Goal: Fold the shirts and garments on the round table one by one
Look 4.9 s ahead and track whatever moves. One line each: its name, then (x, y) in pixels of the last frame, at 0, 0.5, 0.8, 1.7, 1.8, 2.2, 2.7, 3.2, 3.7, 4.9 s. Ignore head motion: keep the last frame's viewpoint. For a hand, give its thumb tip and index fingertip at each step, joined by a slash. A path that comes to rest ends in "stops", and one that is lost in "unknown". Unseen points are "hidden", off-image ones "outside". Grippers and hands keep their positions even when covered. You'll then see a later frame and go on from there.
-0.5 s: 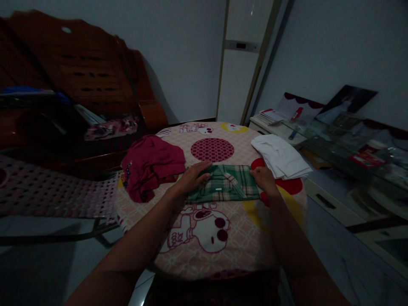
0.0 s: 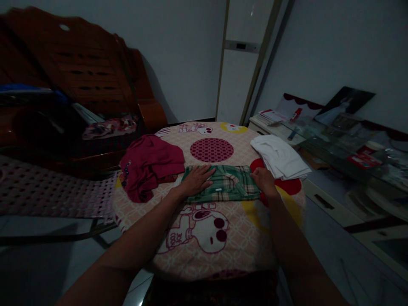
green plaid shirt: (221, 183) (220, 182) (220, 183) (221, 182) (220, 183) (221, 183) (223, 180) (270, 147) (283, 149) (280, 153)
left hand: (212, 182)/(215, 170) (211, 180)/(212, 167) (201, 173)/(202, 165) (192, 165)/(190, 164) (195, 168)/(190, 169) (194, 171)/(191, 164) (196, 169)/(201, 161) (241, 132)/(251, 118) (266, 134)/(275, 121) (178, 157)/(180, 158)
right hand: (252, 173)/(253, 177) (231, 177)/(228, 168) (238, 173)/(236, 166) (246, 168)/(247, 165) (246, 167)/(247, 163) (245, 171)/(246, 161) (250, 178)/(245, 168) (287, 158)/(291, 148) unknown

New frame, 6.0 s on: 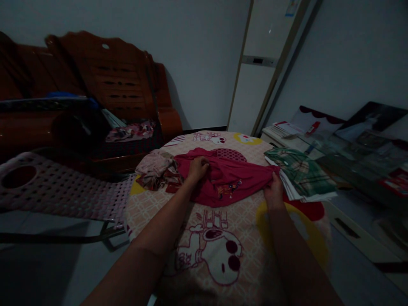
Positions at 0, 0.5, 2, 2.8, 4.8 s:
magenta shirt: (223, 178) (224, 178) (215, 184) (223, 179) (226, 170)
right hand: (272, 171)/(269, 171) (260, 174)/(263, 168) (224, 205)/(217, 202) (275, 175)/(276, 173) unknown

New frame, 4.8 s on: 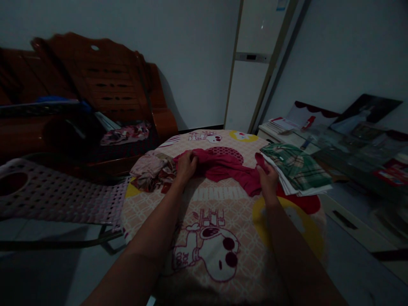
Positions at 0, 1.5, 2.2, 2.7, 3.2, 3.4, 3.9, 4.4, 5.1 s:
magenta shirt: (222, 168) (214, 194) (215, 180) (217, 181) (223, 149) (222, 160) (222, 159) (226, 162) (223, 174)
left hand: (196, 160)/(199, 159) (208, 167)/(198, 166) (174, 164)/(173, 164) (190, 164)/(189, 164) (194, 126)/(191, 113) (196, 143)/(196, 131) (205, 180)/(210, 177) (192, 163)/(191, 166) (177, 184)/(180, 174)

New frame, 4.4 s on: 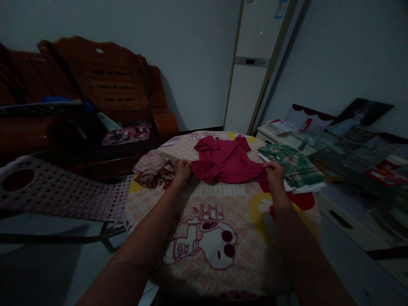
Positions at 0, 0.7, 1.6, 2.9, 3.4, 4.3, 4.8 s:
magenta shirt: (225, 162) (222, 173) (219, 174) (223, 179) (221, 178) (217, 175) (218, 175)
left hand: (192, 162)/(192, 165) (179, 181)/(181, 172) (177, 179)/(177, 173) (196, 147)/(196, 147) unknown
right hand: (265, 169)/(262, 166) (260, 184)/(256, 188) (230, 203)/(226, 203) (224, 188)/(223, 191) (224, 189)/(222, 192) (207, 207)/(207, 205) (206, 208)/(203, 205)

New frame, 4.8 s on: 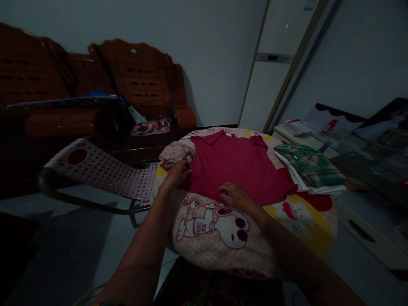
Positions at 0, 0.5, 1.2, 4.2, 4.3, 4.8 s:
magenta shirt: (233, 168) (229, 169) (229, 170) (241, 175) (243, 169) (244, 170)
left hand: (190, 171)/(191, 166) (181, 174)/(184, 170) (180, 174)/(182, 171) (229, 121)/(231, 119) (229, 115)/(229, 112) (235, 123)/(237, 120)
right hand: (220, 196)/(218, 193) (229, 201)/(225, 201) (235, 209)/(235, 211) unknown

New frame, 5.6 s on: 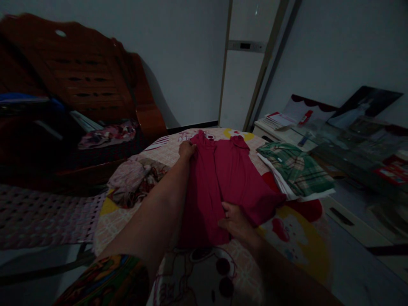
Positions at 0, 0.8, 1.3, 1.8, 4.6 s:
left hand: (196, 145)/(194, 145) (188, 172)/(187, 162) (191, 214)/(193, 192) (182, 218)/(191, 198) (245, 206)/(238, 210)
right hand: (217, 223)/(211, 213) (215, 216)/(213, 195) (216, 216)/(214, 195) (216, 221)/(211, 201) (238, 133)/(240, 134)

